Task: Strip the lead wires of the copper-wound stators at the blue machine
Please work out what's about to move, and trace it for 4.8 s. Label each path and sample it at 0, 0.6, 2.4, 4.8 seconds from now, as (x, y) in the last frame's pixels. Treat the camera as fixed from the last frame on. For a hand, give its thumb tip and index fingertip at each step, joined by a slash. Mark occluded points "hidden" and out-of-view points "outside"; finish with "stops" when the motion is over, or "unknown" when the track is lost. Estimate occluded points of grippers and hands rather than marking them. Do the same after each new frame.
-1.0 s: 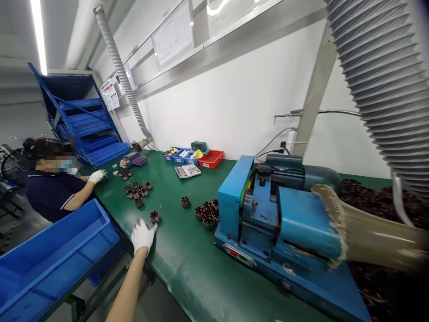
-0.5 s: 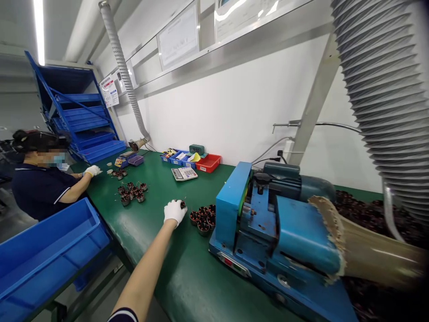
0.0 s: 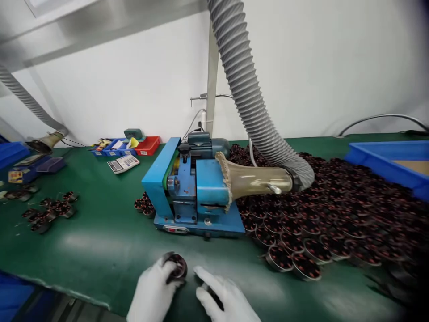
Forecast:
copper-wound stator: (176, 267) (196, 280) (217, 264) (224, 274)
left hand: (169, 278)/(177, 267) (203, 298)/(191, 259) (230, 270)/(214, 245) (234, 288)/(214, 242)
right hand: (204, 290)/(195, 271) (195, 293)/(195, 291) (223, 244)/(224, 260) (233, 261)/(231, 264)

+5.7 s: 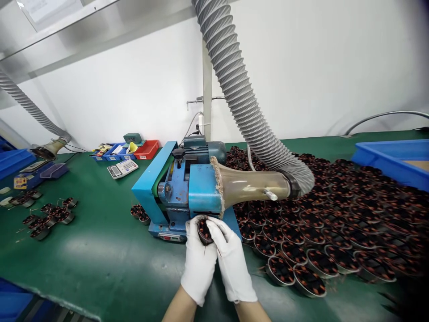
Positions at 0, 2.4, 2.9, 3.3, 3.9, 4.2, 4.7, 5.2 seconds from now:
copper-wound stator: (206, 230) (61, 226) stops
copper-wound stator: hidden (133, 237) (185, 279) (188, 301) (208, 313) (214, 312) (205, 233) (206, 229)
left hand: (211, 239)/(204, 218) (136, 247)/(136, 240) (160, 288)/(158, 265) (203, 312)/(195, 275) outside/(201, 280) outside/(199, 278) (216, 240)/(205, 221) (216, 233)/(207, 217)
right hand: (207, 222)/(203, 218) (192, 276)/(189, 271) (188, 295)/(184, 286) (204, 279)/(192, 268) (201, 283)/(199, 281) (258, 248)/(253, 237) (208, 223)/(203, 221) (209, 220)/(203, 220)

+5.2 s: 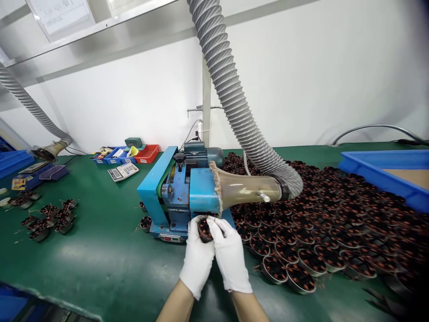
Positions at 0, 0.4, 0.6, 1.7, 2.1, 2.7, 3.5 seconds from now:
copper-wound stator: (206, 229) (208, 274) (212, 288) (206, 230) (205, 276) (205, 287) (204, 227)
left hand: (215, 233)/(206, 218) (217, 288)/(208, 251) (219, 291)/(209, 262) unknown
right hand: (208, 220)/(203, 220) (210, 256)/(209, 254) (229, 239)/(223, 232) (209, 225)/(204, 222) (218, 256)/(211, 241) (211, 264)/(214, 274) (208, 224)/(204, 217)

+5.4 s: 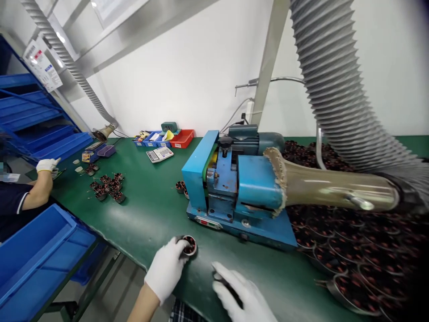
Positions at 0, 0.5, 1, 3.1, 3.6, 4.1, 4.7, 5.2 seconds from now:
copper-wound stator: (188, 246) (224, 265) (268, 295) (281, 286) (276, 261) (263, 225) (266, 262) (264, 256)
left hand: (181, 254)/(192, 247) (197, 269)/(194, 238) (268, 316)/(248, 252) outside/(266, 262) (273, 272)/(258, 237) (263, 235)/(255, 213) (267, 277)/(254, 240) (272, 272)/(247, 233)
right hand: (218, 281)/(211, 265) (221, 275)/(219, 273) (261, 271)/(254, 267) (284, 293)/(289, 297) (269, 251)/(262, 240) (262, 216)/(255, 213) (261, 254)/(259, 251) (277, 239)/(270, 230)

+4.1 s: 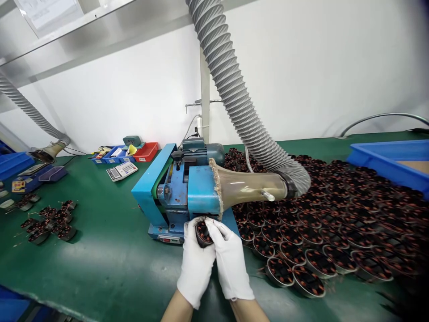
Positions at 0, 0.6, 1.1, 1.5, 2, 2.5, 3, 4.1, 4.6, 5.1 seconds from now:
copper-wound stator: (204, 232) (204, 271) (204, 264) (204, 234) (205, 235) (200, 273) (186, 279) (88, 243) (70, 235) (70, 235)
copper-wound stator: hidden hidden hidden hidden hidden hidden hidden (144, 203) (144, 203) (158, 276)
left hand: (212, 239)/(204, 219) (215, 281)/(202, 247) (218, 275)/(198, 241) (215, 241)/(204, 222) (216, 244)/(206, 221) (216, 282)/(201, 248) (202, 295)/(184, 243) (94, 246)/(75, 247) (140, 217)/(136, 205) (157, 290)/(164, 279)
right hand: (206, 222)/(203, 219) (205, 262)/(205, 258) (215, 242)/(212, 234) (205, 226)/(202, 221) (207, 227)/(204, 221) (206, 266)/(202, 257) (212, 279)/(204, 259) unknown

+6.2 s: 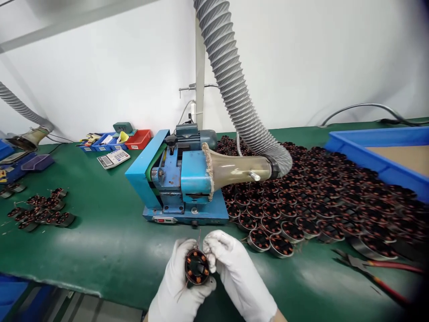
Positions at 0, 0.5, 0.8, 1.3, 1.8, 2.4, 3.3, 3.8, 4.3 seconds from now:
copper-wound stator: (197, 267) (200, 229) (198, 211) (199, 240) (200, 244) (198, 210) (193, 247) (197, 244) (197, 208)
left hand: (206, 280)/(194, 244) (200, 235)/(194, 214) (204, 214)/(197, 201) (210, 244)/(201, 221) (210, 251)/(198, 224) (208, 214)/(200, 201) (210, 265)/(195, 225) (206, 253)/(194, 225) unknown
right hand: (208, 237)/(211, 246) (195, 225)/(195, 217) (200, 203)/(195, 203) (202, 231)/(196, 227) (217, 218)/(214, 211) (201, 204)/(196, 201) (207, 254)/(205, 243) (214, 225)/(208, 221) (200, 204)/(196, 200)

